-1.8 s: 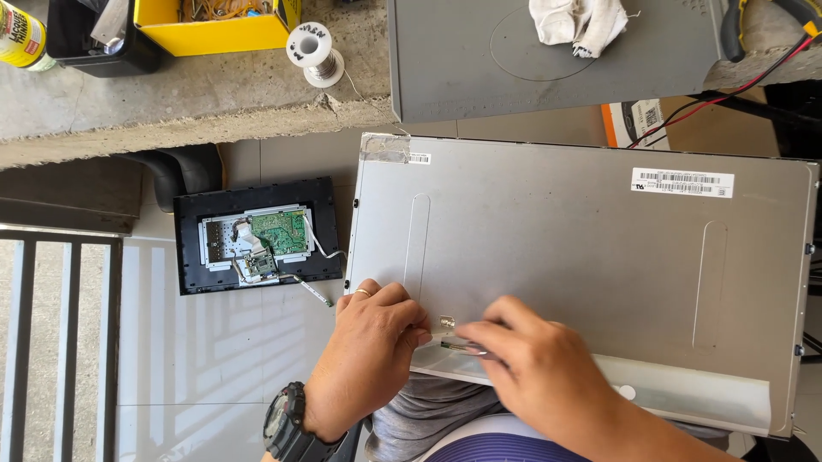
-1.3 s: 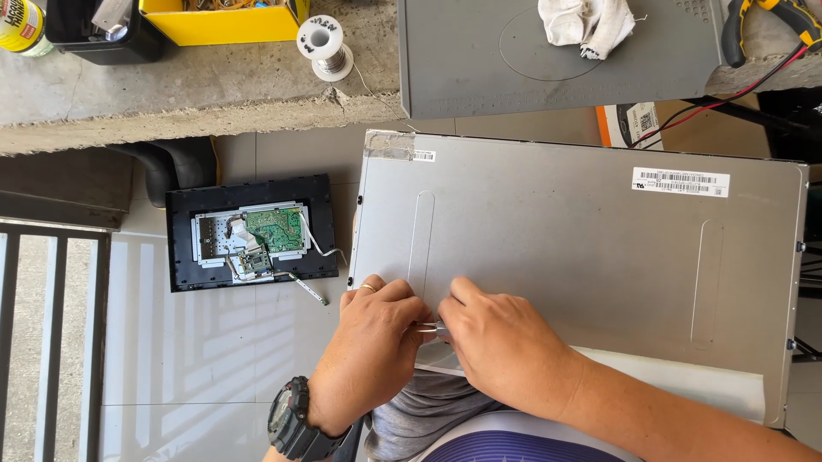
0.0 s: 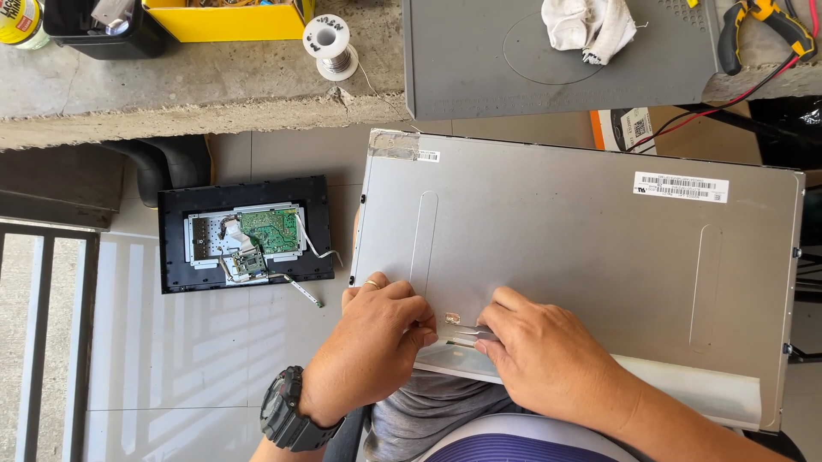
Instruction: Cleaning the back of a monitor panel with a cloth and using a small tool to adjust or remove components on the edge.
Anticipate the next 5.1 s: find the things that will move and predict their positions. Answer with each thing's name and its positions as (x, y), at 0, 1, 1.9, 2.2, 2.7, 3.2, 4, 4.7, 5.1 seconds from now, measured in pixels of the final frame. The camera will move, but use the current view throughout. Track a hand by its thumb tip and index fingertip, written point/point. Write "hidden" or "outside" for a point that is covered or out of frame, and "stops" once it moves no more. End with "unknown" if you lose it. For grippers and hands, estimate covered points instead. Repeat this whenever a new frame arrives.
metal tweezers: (478, 332) (513, 354) (501, 337) (515, 340) (531, 354) (526, 343) (554, 353) (596, 359) (631, 360)
silver monitor panel: (575, 278) (568, 276) (568, 275) (567, 272) (561, 270) (559, 268) (557, 267) (539, 268) (533, 269)
left hand: (427, 329)/(424, 344) (463, 335)/(468, 347) (425, 353)/(453, 354) (446, 335)/(455, 354) (485, 336)/(473, 349) (502, 342)/(500, 359) (501, 348)/(504, 361) (499, 352)/(494, 361) (504, 348)/(502, 354)
right hand: (481, 343)/(495, 341) (543, 356)/(517, 335) (512, 348)/(521, 348) (529, 348)/(514, 338) (538, 354)/(525, 339) (526, 349)/(531, 347) (554, 356)/(550, 353) (588, 360)/(594, 355) (626, 364)/(625, 357)

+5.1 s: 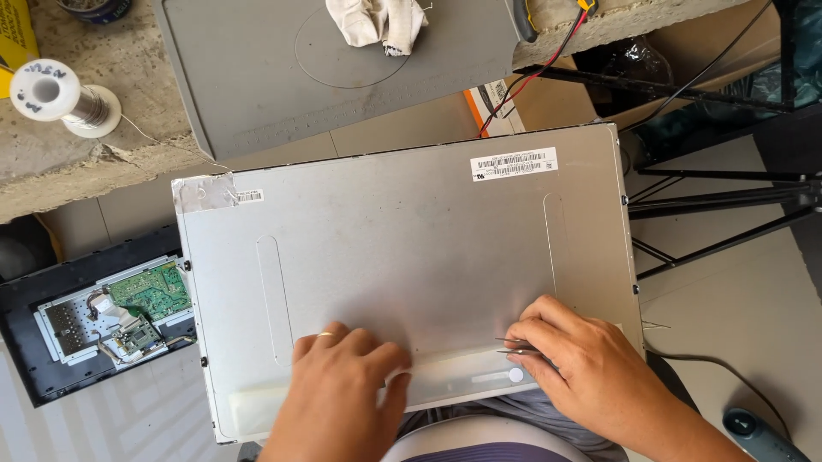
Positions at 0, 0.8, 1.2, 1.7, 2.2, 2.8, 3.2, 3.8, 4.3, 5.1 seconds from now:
metal tweezers: (519, 346) (518, 350) (494, 357) (479, 359) (516, 338) (563, 337) (597, 329) (546, 330) (530, 323) (536, 324)
thin strip of adhesive tape: hidden hidden hidden hidden hidden hidden hidden hidden (505, 340) (517, 325)
left hand: (399, 375)/(399, 381) (446, 359)/(451, 377) (449, 362)/(450, 373) (448, 362)/(449, 374) (449, 364)/(451, 378) (485, 357)/(480, 368) (488, 350)/(469, 368) (483, 357)/(475, 362) (476, 350)/(470, 363) (477, 350)/(477, 358)
right hand: (515, 353)/(513, 345) (515, 352)/(514, 347) (504, 355)/(487, 347) (496, 354)/(489, 356) (527, 348)/(502, 336) (566, 345)/(550, 330) (585, 337)/(581, 325) (561, 335)/(537, 310) (539, 324)/(515, 320) (552, 318)/(536, 312)

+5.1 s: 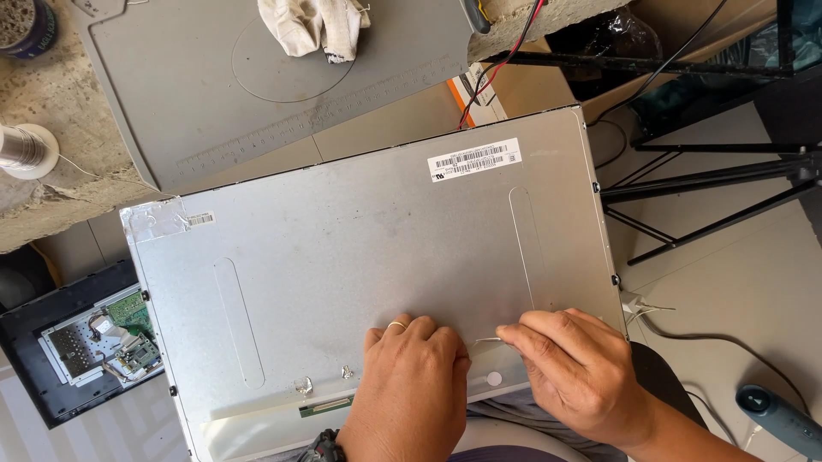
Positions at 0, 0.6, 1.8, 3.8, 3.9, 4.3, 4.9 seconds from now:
metal tweezers: (503, 339) (508, 314) (576, 301) outside stops
silver craft knife: hidden hidden hidden outside outside (572, 192) (606, 357)
silver monitor panel: (375, 289) (366, 293) (360, 321) hidden (341, 267) (317, 328) (345, 331)
thin strip of adhesive tape: (485, 340) (477, 323) (524, 332) hidden hidden hidden hidden
left hand: (456, 361)/(456, 369) (455, 356)/(453, 371) (506, 330)/(488, 323) unknown
right hand: (521, 332)/(505, 325) (539, 306)/(517, 305) (572, 317)/(561, 295) outside outside (566, 224)/(548, 194) (603, 368)/(602, 353)

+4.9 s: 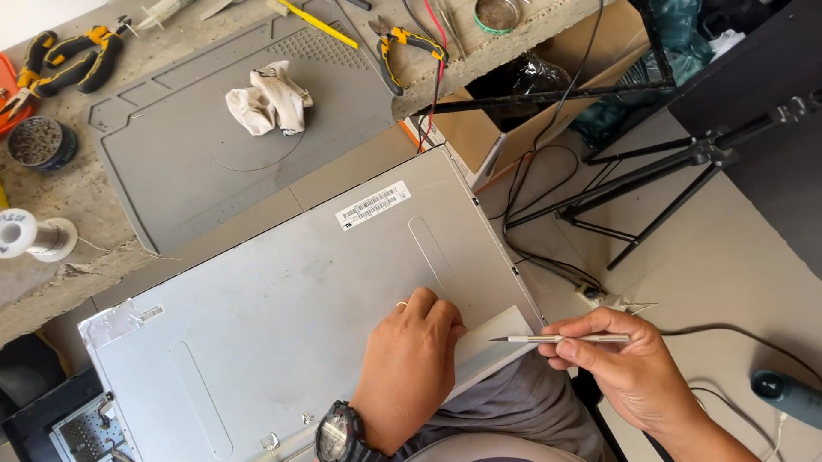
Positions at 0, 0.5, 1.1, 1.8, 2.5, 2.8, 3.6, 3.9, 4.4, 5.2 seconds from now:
silver craft knife: (565, 339) (545, 348) (509, 354) (487, 351) (392, 409) (371, 403) (333, 80) (307, 60) (341, 80) (341, 80)
silver monitor panel: (315, 327) (318, 333) (313, 328) (251, 401) (251, 401) (251, 401) (251, 401) (251, 401) (251, 401) (314, 316)
thin strip of adhesive tape: hidden hidden (473, 339) hidden hidden (344, 400) (98, 218) hidden hidden hidden
left hand: (455, 325)/(450, 333) (453, 326)/(448, 336) (459, 333)/(456, 343) (366, 380)/(359, 356) (307, 422)/(332, 434) (311, 417)/(322, 433) (156, 187)/(135, 205) (120, 149)/(133, 120) (147, 137)/(160, 99) (426, 334)/(417, 316)
right hand: (565, 348)/(561, 335) (546, 359)/(547, 347) (526, 366)/(513, 352) (508, 355)/(491, 336) (436, 406)/(402, 400) (409, 403)/(381, 383) (360, 99)/(361, 78) (328, 74)/(334, 75) (452, 45)/(439, 39) (462, 58)/(459, 49)

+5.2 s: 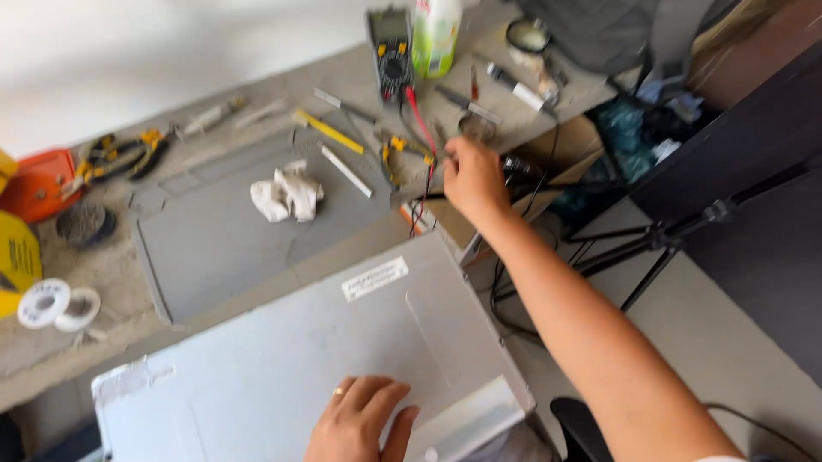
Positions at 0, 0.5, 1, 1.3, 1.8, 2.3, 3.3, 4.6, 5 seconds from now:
metal tweezers: (442, 139) (501, 175) (504, 281) (505, 354) (475, 376) (471, 358) (471, 369) (468, 360) (473, 373)
silver monitor panel: (315, 382) (303, 405) (310, 399) (308, 397) (307, 396) (306, 395) (299, 389) (295, 390) (297, 396)
left hand: (413, 406)/(405, 387) outside/(400, 438) (434, 456)/outside (454, 434)/(436, 446) (437, 427)/(438, 443) (440, 429)/(440, 441) (436, 427)/(439, 437) (433, 436)/(438, 440) (439, 436)/(440, 444)
right hand: (447, 160)/(444, 152) (533, 173)/(527, 167) (504, 321)/(495, 330) (509, 359)/(490, 358) (482, 383)/(451, 373) (478, 369)/(469, 351) (472, 386)/(471, 365) (470, 374)/(470, 369) (479, 380)/(472, 380)

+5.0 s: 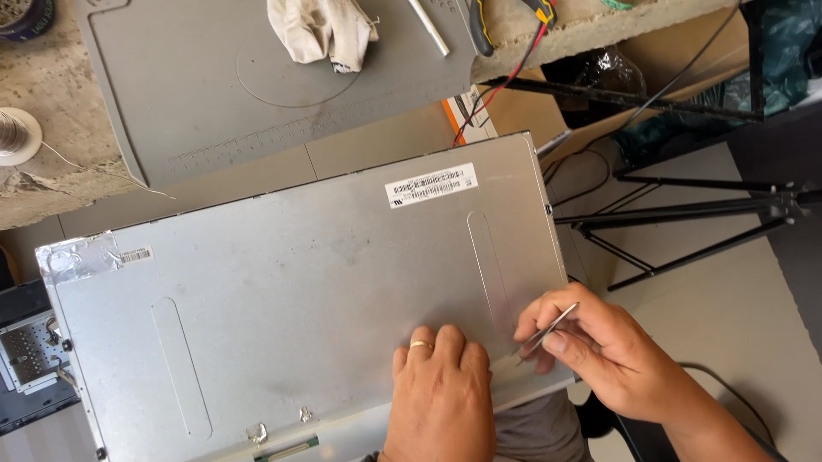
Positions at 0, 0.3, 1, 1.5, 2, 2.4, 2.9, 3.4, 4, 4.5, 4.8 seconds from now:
metal tweezers: (548, 330) (542, 322) (536, 327) (510, 329) (515, 311) (508, 318) (508, 307) (513, 306) (533, 305) (533, 312) (539, 303)
left hand: (468, 372)/(469, 382) (455, 363)/(467, 379) (462, 358)/(473, 377) (482, 358)/(482, 373) (485, 360)/(487, 376) (484, 358)/(485, 376) (488, 363)/(489, 375) (485, 364)/(487, 374) (479, 366)/(484, 377) (474, 371)/(482, 377) (474, 371)/(481, 375)
right hand: (551, 337)/(537, 333) (530, 337)/(523, 324) (522, 338)/(526, 325) (510, 347)/(505, 335) (515, 339)/(507, 324) (508, 344)/(503, 332) (508, 336)/(502, 327) (510, 336)/(506, 322) (521, 332)/(522, 317) (518, 333)/(519, 322) (523, 328)/(526, 313)

